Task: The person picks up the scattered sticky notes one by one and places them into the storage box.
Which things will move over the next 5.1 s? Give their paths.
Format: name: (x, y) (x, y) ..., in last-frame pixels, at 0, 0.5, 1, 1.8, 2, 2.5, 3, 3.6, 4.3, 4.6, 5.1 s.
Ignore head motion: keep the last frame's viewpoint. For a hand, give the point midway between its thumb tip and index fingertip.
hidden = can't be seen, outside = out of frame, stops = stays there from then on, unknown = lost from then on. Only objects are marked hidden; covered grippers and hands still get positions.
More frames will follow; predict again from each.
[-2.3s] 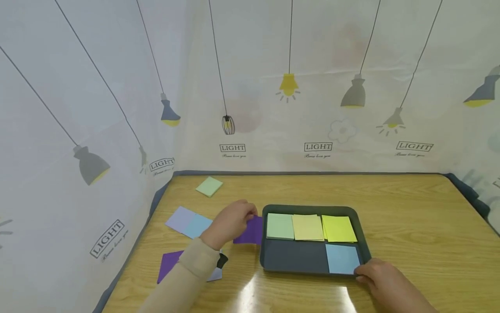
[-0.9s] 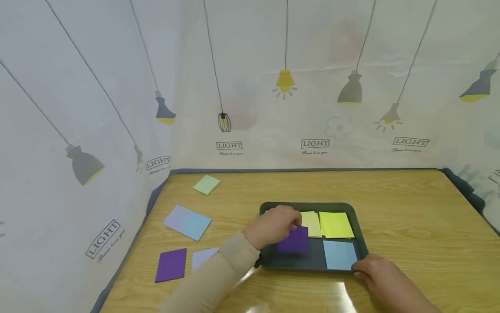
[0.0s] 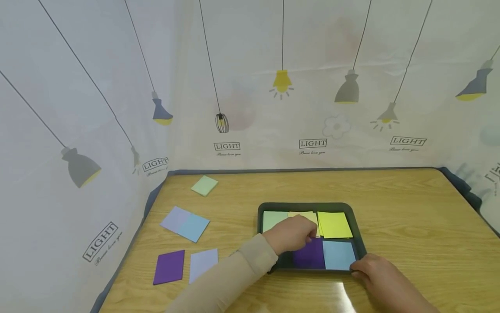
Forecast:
lavender sticky note pad: (202, 263) (202, 263) (202, 263) (202, 263) (202, 263) (202, 263) (202, 263) (202, 263) (202, 263) (186, 271) (188, 266)
left hand: (307, 236) (306, 238) (305, 241) (308, 240) (308, 238) (300, 233) (274, 227) (244, 232) (216, 250) stops

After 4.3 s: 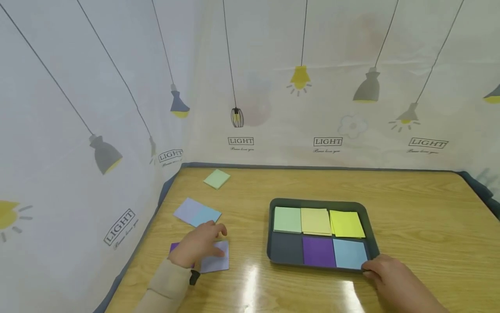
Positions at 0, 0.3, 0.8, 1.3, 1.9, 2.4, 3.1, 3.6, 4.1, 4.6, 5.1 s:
lavender sticky note pad: (216, 259) (216, 256) (217, 254) (219, 257) (224, 252) (239, 246) (259, 236) (279, 238) (287, 244) (288, 249) (289, 250)
left hand: (227, 243) (225, 246) (224, 245) (225, 245) (232, 234) (246, 227) (268, 218) (286, 221) (294, 227) (295, 234) (293, 237)

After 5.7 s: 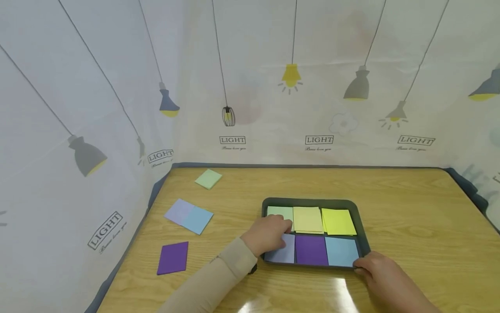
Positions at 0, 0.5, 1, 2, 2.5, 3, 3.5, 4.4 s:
light blue sticky note pad: (197, 220) (197, 220) (197, 220) (197, 220) (197, 220) (202, 219) (202, 221) (211, 221)
left hand: (284, 236) (281, 237) (268, 239) (221, 222) (211, 219) (210, 215) (211, 213) (220, 205)

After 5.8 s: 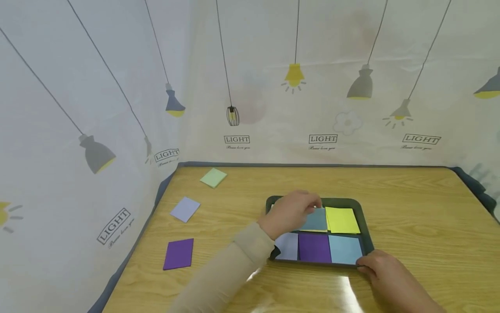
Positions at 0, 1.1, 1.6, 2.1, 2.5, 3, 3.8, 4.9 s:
light blue sticky note pad: (312, 219) (347, 242) (350, 249) stops
left hand: (314, 207) (344, 227) (345, 231) (338, 232) (336, 233) (336, 229) (309, 209) (256, 204)

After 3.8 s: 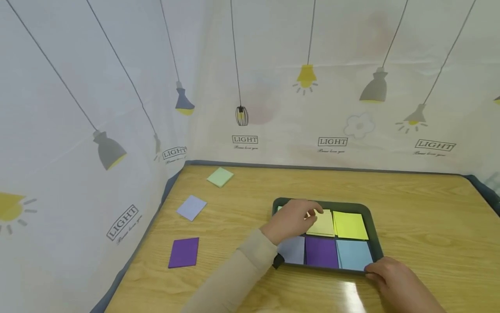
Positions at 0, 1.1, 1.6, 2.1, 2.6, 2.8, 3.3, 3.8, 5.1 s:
lavender sticky note pad: (191, 207) (191, 207) (191, 207) (191, 207) (191, 207) (191, 207) (191, 207) (202, 211) (207, 220)
left hand: (317, 212) (263, 205) (243, 202) (229, 201) (217, 198) (211, 198) (207, 198) (200, 198) (208, 206)

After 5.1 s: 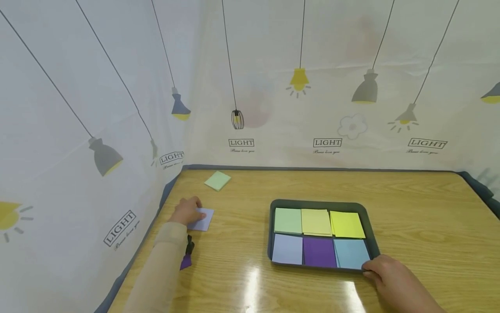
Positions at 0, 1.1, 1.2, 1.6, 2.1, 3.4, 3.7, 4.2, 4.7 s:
lavender sticky note pad: (201, 219) (208, 215) (213, 214) (225, 210) (243, 207) (255, 205) (254, 202) (267, 214) (280, 230)
left hand: (206, 209) (215, 205) (216, 204) (222, 200) (238, 197) (254, 196) (254, 195) (266, 202) (280, 216)

